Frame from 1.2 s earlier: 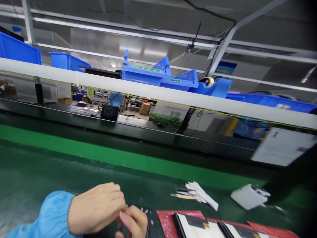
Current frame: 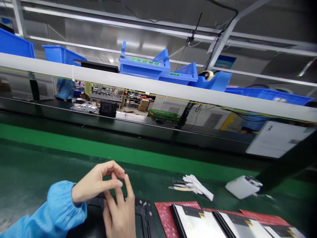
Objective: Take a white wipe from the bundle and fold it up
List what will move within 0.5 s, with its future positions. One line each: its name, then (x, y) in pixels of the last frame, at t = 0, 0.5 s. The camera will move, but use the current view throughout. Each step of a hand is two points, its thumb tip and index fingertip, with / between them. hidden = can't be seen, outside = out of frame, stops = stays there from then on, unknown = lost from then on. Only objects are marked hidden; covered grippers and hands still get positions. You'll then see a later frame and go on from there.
left hand: (122, 183)/(123, 172) (127, 218)/(138, 178)

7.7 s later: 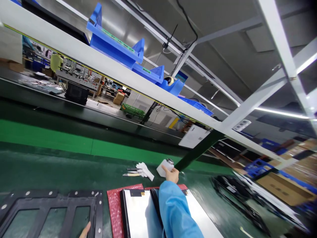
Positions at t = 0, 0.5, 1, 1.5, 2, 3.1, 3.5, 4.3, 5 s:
white wipe: hidden (149, 174) (145, 165) (87, 190) (72, 206) (74, 200) (75, 219) (75, 227) (78, 228)
right hand: (168, 164)/(171, 166) (156, 165)/(157, 164) (149, 157)/(150, 160) (97, 178)/(97, 181) (81, 182)/(85, 184) outside outside outside outside

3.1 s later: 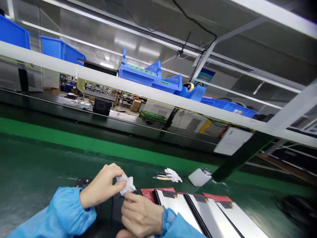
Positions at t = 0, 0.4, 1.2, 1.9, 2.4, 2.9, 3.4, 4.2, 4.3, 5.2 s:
white wipe: (127, 184) (132, 194) (132, 201) (135, 202) (135, 206) (131, 194) (134, 194) (132, 195) (131, 193) (133, 197)
left hand: (123, 182)/(125, 183) (127, 193)/(132, 196) (132, 199)/(130, 200) (135, 203)/(132, 201) (131, 204)/(132, 203) (131, 192)/(131, 193) (130, 192)/(130, 193) (134, 193)/(131, 190) (133, 194)/(133, 188) (131, 190)/(132, 193)
right hand: outside/(129, 221) outside/(131, 230) outside outside outside (125, 235)/(137, 234) outside/(133, 230) outside/(135, 229) outside/(135, 229) outside/(135, 220)

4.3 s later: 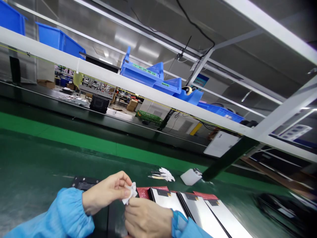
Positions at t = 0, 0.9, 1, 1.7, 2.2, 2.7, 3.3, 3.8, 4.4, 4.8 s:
white wipe: (130, 192) (133, 196) (133, 196) (130, 200) (125, 182) (130, 189) (127, 184) (127, 193) (130, 195) (129, 195)
left hand: (133, 194)/(132, 187) (131, 189)/(132, 192) (130, 188)/(131, 192) (127, 184)/(133, 188) (127, 178)/(125, 180) (132, 191)/(132, 188) (131, 183)/(126, 186) (133, 194)/(128, 192) (134, 198)/(130, 195) (133, 195)/(129, 193)
right hand: outside/(132, 227) outside/(132, 218) outside/(132, 216) outside/(133, 219) outside/(132, 220) (117, 234)/(131, 221) (115, 232)/(129, 219) (118, 233)/(129, 220) (122, 230)/(134, 224) (122, 232)/(133, 227)

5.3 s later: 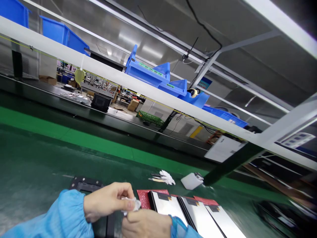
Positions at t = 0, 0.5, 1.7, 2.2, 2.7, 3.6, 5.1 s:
white wipe: (133, 205) (134, 206) (134, 194) (130, 186) (129, 180) (129, 182) (131, 177)
left hand: (138, 207)/(132, 203) (137, 209)/(133, 205) (136, 194)/(134, 193) (133, 185)/(128, 185) (130, 178)/(128, 179) (131, 182)/(126, 182) (132, 176)/(128, 181)
right hand: (123, 237)/(129, 233) (121, 237)/(133, 234) outside/(130, 232) (142, 204)/(130, 223) (148, 186)/(137, 211) (143, 189)/(136, 212) (141, 185)/(137, 212)

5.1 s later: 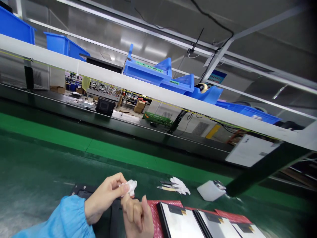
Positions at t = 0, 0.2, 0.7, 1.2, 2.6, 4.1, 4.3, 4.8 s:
white wipe: (130, 187) (130, 189) (131, 194) (127, 188) (128, 192) (114, 162) (115, 163) (121, 175)
left hand: (132, 187)/(128, 192) (130, 186)/(127, 188) (131, 189)/(128, 193) (128, 186)/(124, 188) (129, 190)/(126, 192) (113, 158)/(112, 162) (115, 160)/(114, 165) (121, 172)/(121, 175)
right hand: (143, 197)/(139, 230) (148, 195)/(145, 227) (144, 199)/(140, 229) (146, 195)/(144, 226) (144, 199)/(140, 227) (152, 188)/(149, 213) (153, 187)/(150, 207) (157, 189)/(162, 210)

